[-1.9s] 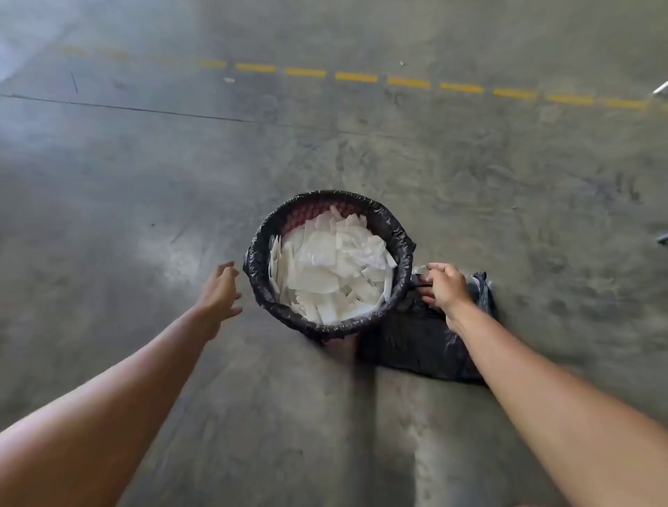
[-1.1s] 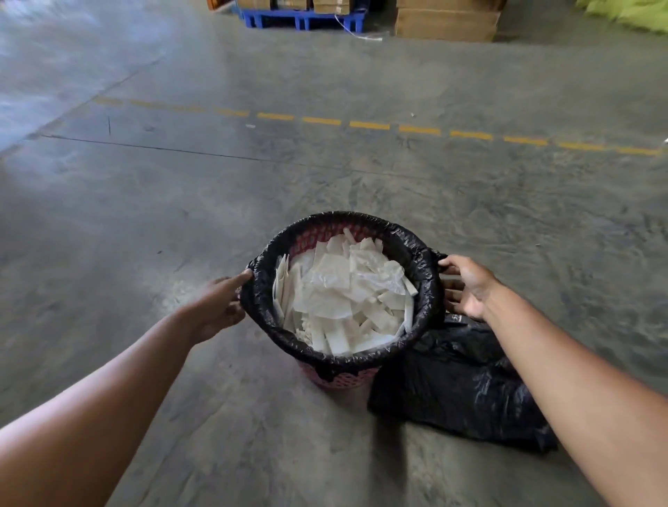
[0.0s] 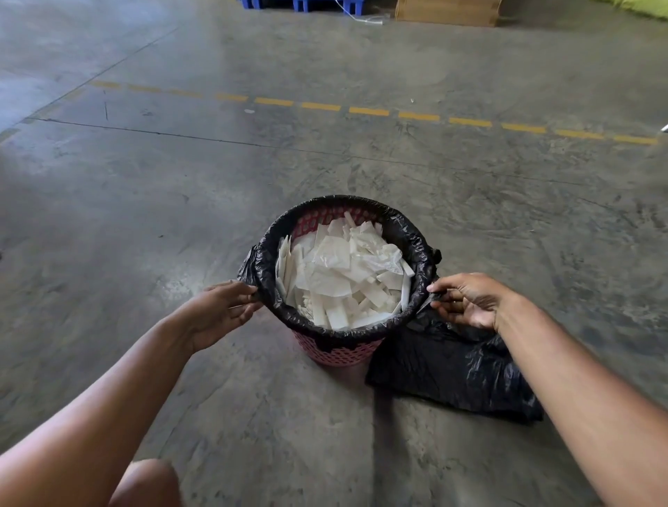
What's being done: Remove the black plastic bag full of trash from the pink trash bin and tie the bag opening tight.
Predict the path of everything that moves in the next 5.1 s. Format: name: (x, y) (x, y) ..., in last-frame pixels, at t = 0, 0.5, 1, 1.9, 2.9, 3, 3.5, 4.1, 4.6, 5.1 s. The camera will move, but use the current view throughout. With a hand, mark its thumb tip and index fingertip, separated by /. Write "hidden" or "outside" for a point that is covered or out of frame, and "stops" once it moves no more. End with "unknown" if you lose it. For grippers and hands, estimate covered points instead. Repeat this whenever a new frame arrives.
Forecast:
black bag full of white trash: (342, 270) (338, 280) (342, 280) (340, 285) (341, 280) (342, 277) (343, 277) (345, 295) (341, 292) (332, 293)
left hand: (254, 291)/(255, 291) (257, 253)/(269, 269) (252, 229)/(254, 242) (248, 243)/(248, 248) (237, 205)/(246, 217) (233, 196)/(239, 211) (272, 181)/(295, 196) (353, 249)/(359, 258) (348, 214)/(358, 251) (350, 223)/(362, 239)
right hand: (428, 295)/(434, 293) (423, 247)/(423, 264) (428, 228)/(427, 235) (426, 267)/(430, 255) (442, 206)/(447, 209) (453, 206)/(462, 213) (427, 192)/(424, 201) (334, 229)/(335, 224) (362, 227)/(359, 225) (343, 280)/(347, 281)

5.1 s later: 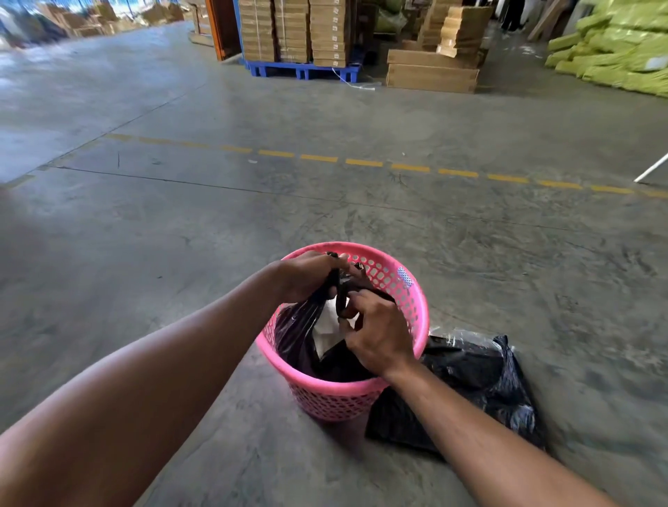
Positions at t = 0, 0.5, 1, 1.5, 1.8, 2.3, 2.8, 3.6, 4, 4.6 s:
black bag full of white trash: (330, 332) (344, 331) (341, 327) (339, 329) (340, 326) (340, 329) (343, 333) (338, 334) (330, 335) (328, 336)
left hand: (348, 263)/(359, 278) (336, 309)/(331, 311) (331, 290)/(338, 281) (285, 305)/(279, 314) (280, 307)/(278, 309) (320, 266)/(330, 278) (346, 267)/(354, 275) (317, 271)/(326, 281) (334, 272)/(340, 281) (332, 286)/(334, 285)
right hand: (341, 319)/(345, 320) (360, 270)/(336, 246) (361, 274)/(357, 272) (395, 301)/(396, 299) (404, 299)/(406, 298) (396, 271)/(394, 270) (352, 252)/(347, 248) (362, 298)/(355, 292) (347, 314)/(340, 310) (345, 304)/(340, 297)

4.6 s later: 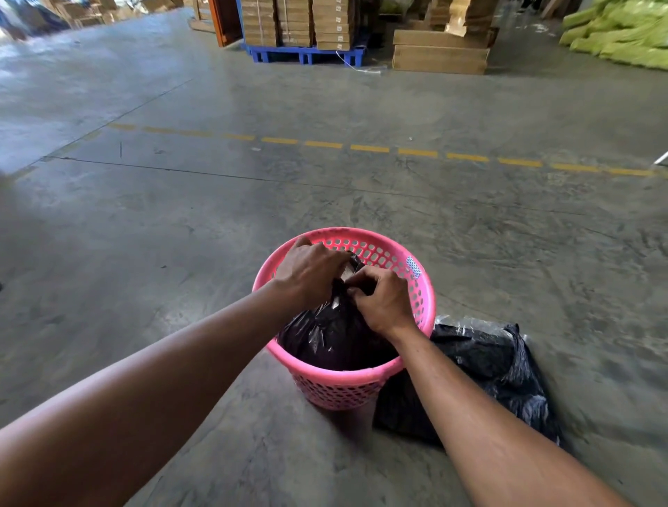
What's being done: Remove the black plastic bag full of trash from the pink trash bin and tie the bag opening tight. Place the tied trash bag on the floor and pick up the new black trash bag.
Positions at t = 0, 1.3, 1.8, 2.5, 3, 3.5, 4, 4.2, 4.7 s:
black bag full of white trash: (334, 324) (348, 318) (287, 177) (196, 309) (212, 330) stops
new empty black trash bag: (475, 376) (475, 376) (475, 376) (475, 376) (475, 376) (475, 376) (495, 402) (505, 402) (571, 220)
left hand: (337, 273)/(339, 271) (336, 279)/(333, 274) (212, 94)/(213, 90) (165, 260)/(155, 262) (313, 294)/(314, 283) (416, 369)/(400, 353) (419, 366)/(406, 352) (426, 364)/(398, 358) (393, 273)/(381, 273)
right hand: (351, 291)/(346, 284) (429, 296)/(427, 294) (428, 296)/(424, 291) (428, 298)/(428, 295) (430, 297)/(428, 294) (486, 385)/(471, 397) (460, 416)/(461, 431) (482, 392)/(480, 399) (542, 199)/(530, 195)

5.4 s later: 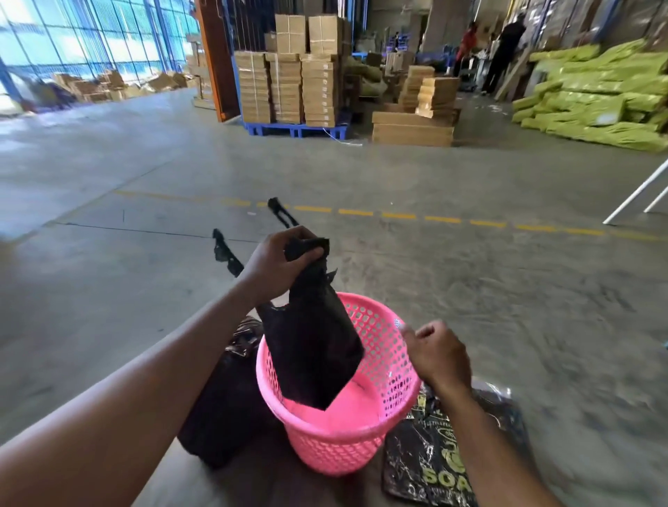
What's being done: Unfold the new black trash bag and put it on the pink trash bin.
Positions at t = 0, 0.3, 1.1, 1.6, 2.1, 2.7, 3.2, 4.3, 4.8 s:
new empty black trash bag: (309, 329) (326, 338) (350, 346) (346, 384) (339, 382) (332, 388) (334, 384) (332, 378) (337, 393)
left hand: (322, 251)/(319, 249) (336, 239)/(334, 240) (320, 300)/(301, 263) (348, 352)/(352, 363) (331, 360)/(343, 359) (266, 351)/(249, 367) (212, 371)/(239, 326) (285, 353)/(293, 345) (253, 437)/(259, 353)
right hand: (398, 326)/(415, 342) (345, 305)/(334, 265) (411, 402)/(408, 392) (370, 379)/(369, 373) (349, 350)/(347, 336) (403, 355)/(391, 347) (410, 344)/(400, 346) (391, 346)/(391, 336) (420, 437)/(419, 340)

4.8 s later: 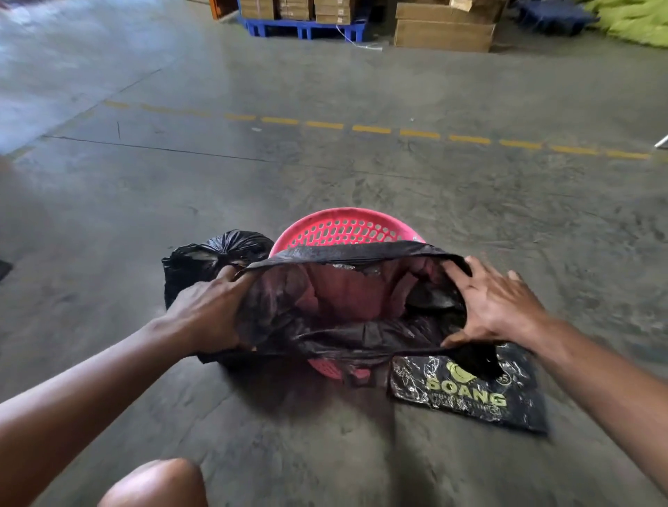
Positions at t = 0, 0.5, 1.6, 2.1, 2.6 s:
new empty black trash bag: (351, 303) (353, 291) (366, 296) (363, 296) (364, 288)
left hand: (263, 343)/(267, 264) (267, 302)/(263, 252) (298, 233)/(305, 230) (287, 251)/(284, 250) (304, 267)/(284, 254)
right hand: (434, 349)/(441, 256) (433, 311)/(438, 264) (408, 219)/(414, 223) (414, 244)/(415, 255) (435, 255)/(442, 261)

